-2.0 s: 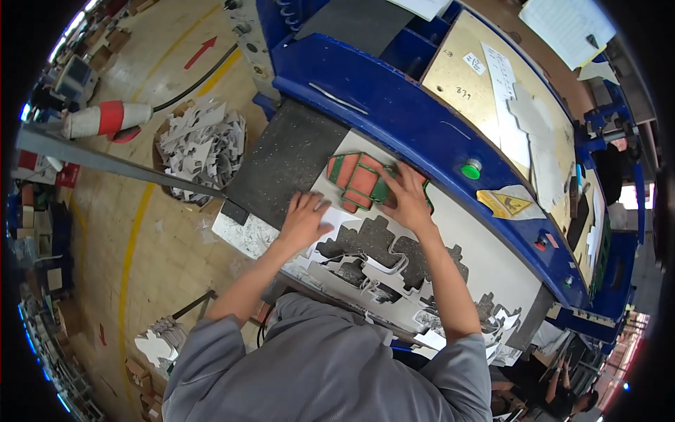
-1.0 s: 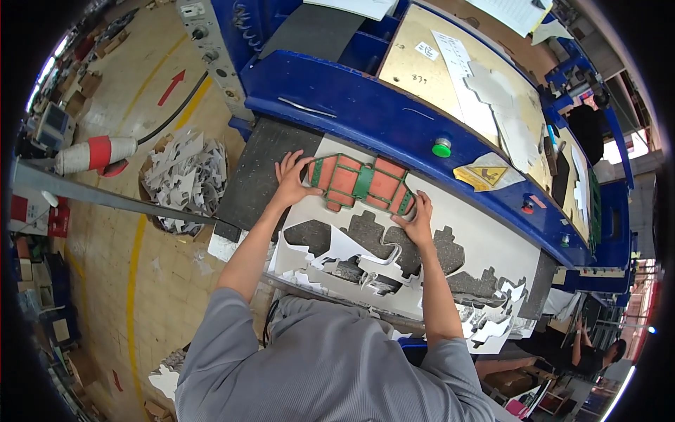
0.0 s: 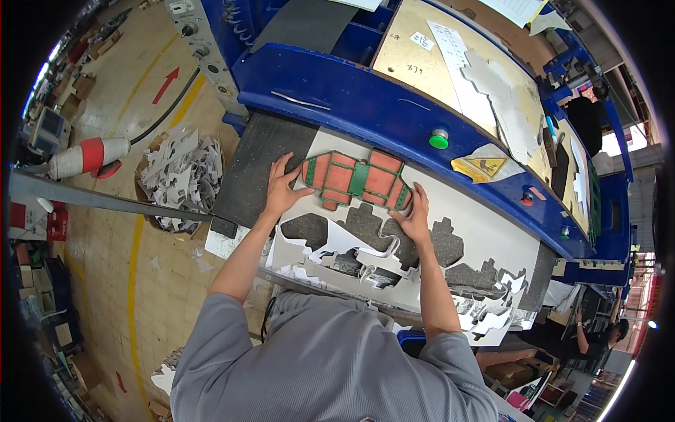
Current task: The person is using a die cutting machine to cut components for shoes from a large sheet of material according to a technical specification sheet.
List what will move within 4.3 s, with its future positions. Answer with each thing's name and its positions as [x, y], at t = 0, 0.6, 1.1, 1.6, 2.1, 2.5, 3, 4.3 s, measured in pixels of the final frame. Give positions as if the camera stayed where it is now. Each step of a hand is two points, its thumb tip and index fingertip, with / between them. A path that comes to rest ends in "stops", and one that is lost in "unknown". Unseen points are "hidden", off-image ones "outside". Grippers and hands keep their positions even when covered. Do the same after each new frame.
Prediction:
green and red cutting die: [358, 179] [352, 176] [351, 182] [351, 182] [351, 182] [351, 182] [351, 182] [433, 235]
left hand: [311, 193]/[305, 166] [291, 189]/[283, 165] [322, 244]/[318, 239] [333, 241]/[330, 236] [332, 233]/[327, 229] [327, 246]/[322, 243] [309, 206]/[304, 166] [292, 204]/[309, 158]
right hand: [390, 214]/[409, 189] [385, 214]/[407, 186] [431, 164]/[421, 175] [378, 259]/[386, 255] [376, 260]/[383, 251] [372, 274]/[381, 261] [363, 237]/[368, 231] [485, 231]/[453, 230]

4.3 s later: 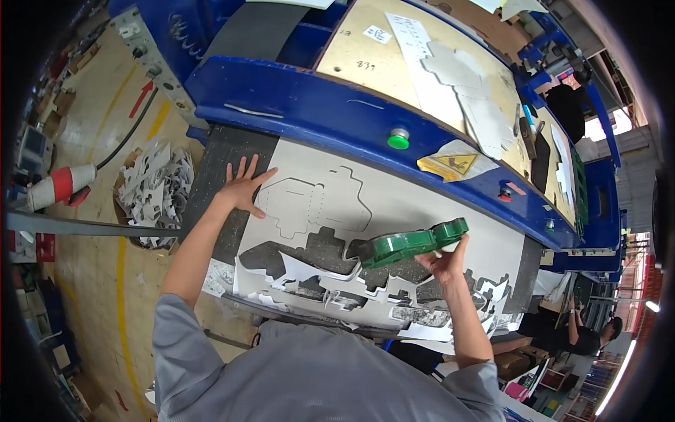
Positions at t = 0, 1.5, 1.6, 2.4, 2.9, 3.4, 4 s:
green and red cutting die: [411, 243] [402, 208] [404, 205] [406, 211] stops
left hand: [260, 220]/[274, 172] [353, 203]/[351, 187] [353, 201]/[351, 186] [359, 207]/[354, 195] [365, 209]/[361, 199] [361, 207]/[358, 199] [360, 205]/[356, 194]
right hand: [468, 235]/[433, 235] [436, 227]/[443, 218] [436, 225]/[444, 215] [440, 229]/[447, 219] stops

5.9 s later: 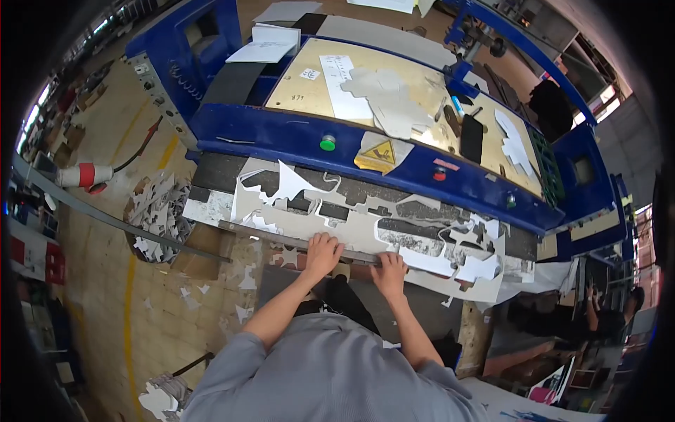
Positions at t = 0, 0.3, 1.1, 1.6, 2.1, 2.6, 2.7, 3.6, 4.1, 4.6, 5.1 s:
green and red cutting die: hidden hidden [369, 161] [373, 174] [382, 160] [393, 175] [414, 170] [431, 223] [434, 218] [426, 222] [432, 225]
large grey material sheet: [364, 219] [362, 222] [378, 244] stops
dark sliding cutting table: [353, 216] [355, 218] [370, 257] stops
left hand: [343, 246]/[335, 246] [342, 242]/[333, 242] [338, 220]/[335, 226] [336, 158]/[329, 147] [347, 158]/[342, 145] [325, 159]/[317, 146] [321, 160]/[314, 148] [386, 224]/[389, 194] [398, 230]/[398, 201] [388, 228]/[388, 204] [395, 230]/[394, 206]
right hand: [371, 269]/[378, 256] [370, 261]/[376, 250] [360, 251]/[364, 250] [343, 184]/[354, 159] [360, 170]/[368, 149] [363, 195]/[381, 167] [399, 185]/[423, 171] [470, 228]/[449, 240] [461, 247]/[466, 232] [449, 251]/[458, 241] [455, 255]/[463, 245]

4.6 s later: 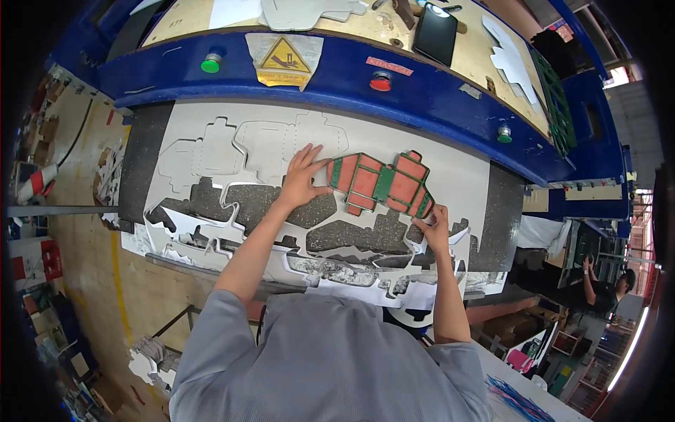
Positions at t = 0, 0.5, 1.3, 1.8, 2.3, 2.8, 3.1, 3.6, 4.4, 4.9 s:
green and red cutting die: [383, 184] [390, 187] [391, 181] [409, 166] [392, 161] [388, 164] [385, 160] [401, 163] stops
large grey material sheet: [322, 206] [322, 206] [322, 206] [322, 206] [322, 206] [322, 206] [322, 206] [337, 186] [317, 199] [342, 175]
dark sliding cutting table: [322, 211] [322, 211] [322, 211] [322, 211] [322, 211] [322, 211] [322, 211] [340, 191] [317, 187] [355, 170]
left hand: [329, 191]/[329, 161] [339, 194]/[337, 163] [335, 187]/[337, 157] [353, 170]/[355, 145] [324, 166]/[329, 142] [318, 172]/[322, 145] [314, 174]/[317, 147] [287, 206]/[284, 202] [321, 228]/[317, 225] [322, 207]/[319, 202]
right hand: [415, 220]/[427, 207] [423, 224]/[434, 212] [419, 217]/[433, 205] [431, 208]/[447, 195] [410, 197]/[429, 176] [406, 200]/[425, 177] [403, 199]/[423, 175] [506, 180]/[499, 176] [489, 205]/[483, 199] [357, 227]/[361, 205]

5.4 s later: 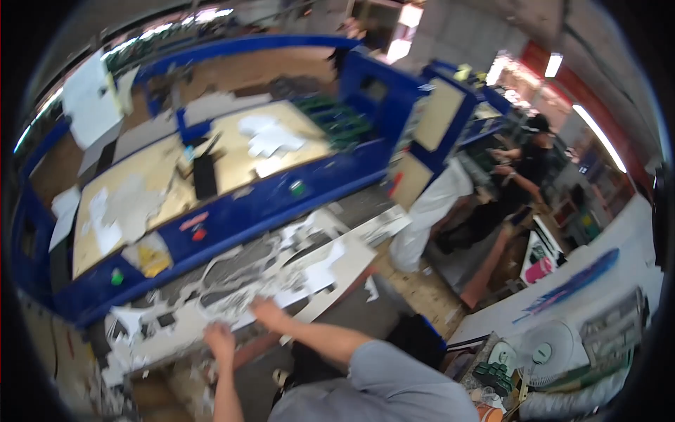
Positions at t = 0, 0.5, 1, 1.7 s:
green and red cutting die: [246, 230] [246, 230] [262, 250] [359, 230]
left hand: [227, 325]/[225, 326] [252, 338]/[256, 342] [230, 269]/[221, 255] [245, 291]/[249, 294]
right hand: [261, 315]/[254, 305] [303, 346]/[294, 328] [262, 287]/[248, 255] [386, 222]/[399, 213]

